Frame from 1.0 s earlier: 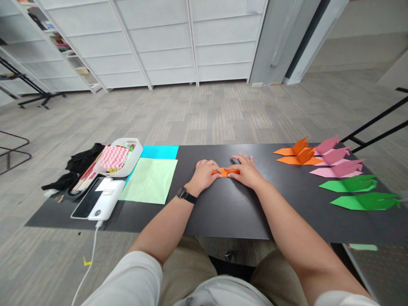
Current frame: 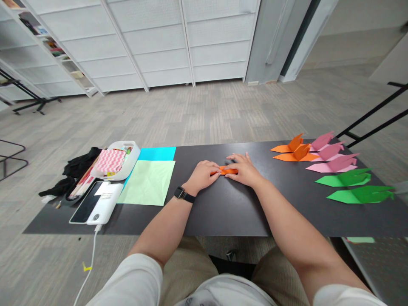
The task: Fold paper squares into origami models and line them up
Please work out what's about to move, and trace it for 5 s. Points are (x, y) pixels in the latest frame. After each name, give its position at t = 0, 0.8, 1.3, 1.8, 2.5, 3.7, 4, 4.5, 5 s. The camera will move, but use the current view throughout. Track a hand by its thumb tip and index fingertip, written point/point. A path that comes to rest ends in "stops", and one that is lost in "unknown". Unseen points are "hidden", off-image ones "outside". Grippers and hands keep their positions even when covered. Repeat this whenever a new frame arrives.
orange paper crane: (225, 171) (224, 170) (224, 171) (224, 173) (225, 174) (217, 151) (214, 159) (215, 161) (216, 161)
left hand: (220, 174)/(223, 175) (221, 174)/(222, 175) (221, 172)/(222, 174) (220, 172)/(224, 173) (220, 172)/(222, 175) (209, 160)/(209, 159) (214, 163)/(214, 162) (216, 166)/(217, 160) (218, 166)/(218, 160)
right hand: (226, 175)/(223, 171) (227, 174)/(223, 173) (227, 169)/(224, 170) (226, 170)/(224, 172) (228, 169)/(226, 170) (237, 156)/(237, 147) (220, 169)/(221, 162) (224, 166)/(221, 165) (226, 166)/(220, 166)

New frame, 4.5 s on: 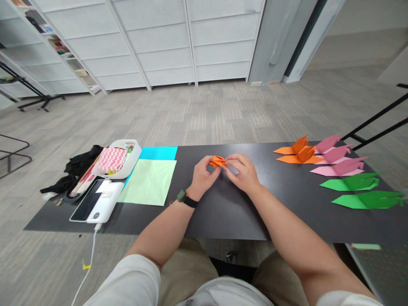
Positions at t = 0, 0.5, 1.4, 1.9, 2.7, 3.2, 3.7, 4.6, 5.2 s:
orange paper crane: (217, 162) (218, 162) (221, 161) (223, 167) (224, 169) (224, 173) (224, 178) (225, 183) (224, 182)
left hand: (218, 166)/(219, 160) (220, 167)/(221, 160) (223, 166)/(222, 166) (224, 167)/(222, 170) (226, 167)/(219, 171) (221, 172)/(219, 164) (222, 175)/(225, 170) (222, 177)/(225, 168) (223, 176)/(225, 164)
right hand: (226, 167)/(223, 166) (228, 167)/(222, 166) (227, 165)/(226, 166) (226, 165)/(226, 166) (226, 163)/(229, 166) (226, 169)/(226, 159) (226, 171)/(222, 169) (225, 176)/(221, 168) (226, 174)/(220, 165)

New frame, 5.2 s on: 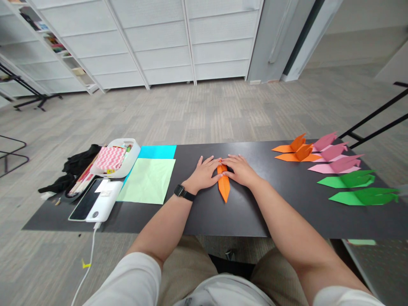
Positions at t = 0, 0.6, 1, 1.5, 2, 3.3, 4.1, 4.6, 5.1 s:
left hand: (222, 174)/(224, 163) (223, 178)/(221, 162) (222, 180)/(226, 167) (221, 179)/(224, 176) (221, 174)/(221, 173) (220, 173)/(218, 162) (220, 174)/(219, 169) stops
right hand: (224, 173)/(219, 164) (227, 176)/(221, 171) (230, 171)/(221, 169) (235, 173)/(224, 170) (227, 173)/(226, 172) (226, 171)/(229, 173) (226, 171)/(227, 168) (227, 173)/(227, 170) (226, 175)/(227, 170)

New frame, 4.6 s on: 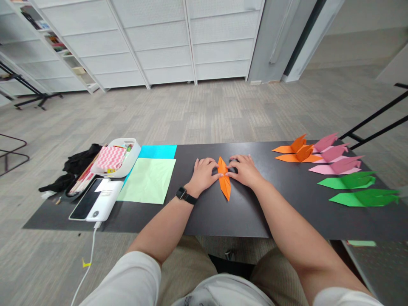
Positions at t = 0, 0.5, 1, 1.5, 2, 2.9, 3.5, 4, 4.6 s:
orange paper crane: (224, 178) (224, 178) (223, 175) (226, 166) (224, 161) (225, 172) (225, 170) (224, 171) (222, 163)
left hand: (221, 175)/(219, 169) (219, 176)/(219, 168) (220, 174)/(220, 173) (222, 167)/(224, 167) (220, 166)/(219, 156) (218, 162)/(221, 163) (221, 166)/(221, 160) (222, 166)/(222, 167) (217, 163)/(218, 163)
right hand: (227, 174)/(227, 170) (227, 175)/(227, 170) (231, 171)/(226, 167) (230, 164)/(226, 165) (228, 166)/(226, 159) (231, 161)/(227, 163) (229, 162)/(227, 163) (226, 166)/(225, 168) (229, 163)/(226, 160)

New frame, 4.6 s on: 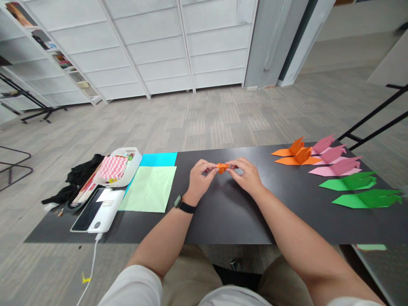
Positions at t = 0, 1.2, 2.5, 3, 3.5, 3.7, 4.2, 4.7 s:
orange paper crane: (222, 168) (223, 177) (224, 175) (223, 175) (222, 162) (221, 166) (222, 176) (226, 178)
left hand: (217, 169)/(218, 168) (220, 179)/(221, 176) (222, 180)/(220, 169) (222, 179)/(219, 170) (214, 166)/(216, 165) (216, 170)/(216, 168) (216, 171)/(216, 171) (222, 181)/(219, 177)
right hand: (228, 169)/(225, 165) (229, 178)/(224, 175) (227, 176)/(223, 171) (228, 175)/(222, 170) (231, 168)/(227, 169) (228, 174)/(224, 176) (231, 172)/(227, 167) (228, 177)/(229, 176)

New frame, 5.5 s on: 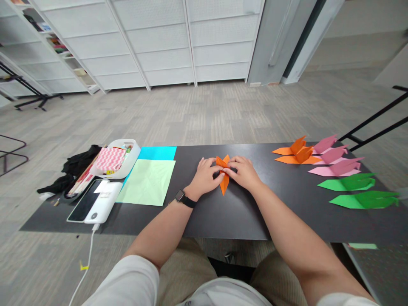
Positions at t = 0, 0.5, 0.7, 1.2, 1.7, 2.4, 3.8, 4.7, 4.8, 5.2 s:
left hand: (221, 174)/(224, 172) (217, 167)/(215, 162) (218, 169)/(217, 164) (222, 174)/(221, 166) (222, 173)/(220, 166) (219, 168)/(220, 163) (216, 166)/(218, 158) (217, 166)/(218, 158) (218, 168)/(219, 159) (218, 173)/(216, 173)
right hand: (224, 169)/(225, 170) (227, 164)/(224, 166) (237, 158)/(233, 153) (235, 164)/(230, 155) (236, 163)/(233, 161) (231, 164)/(232, 164) (231, 166)/(230, 166) (227, 169)/(227, 166) (228, 169)/(227, 169) (228, 174)/(228, 172)

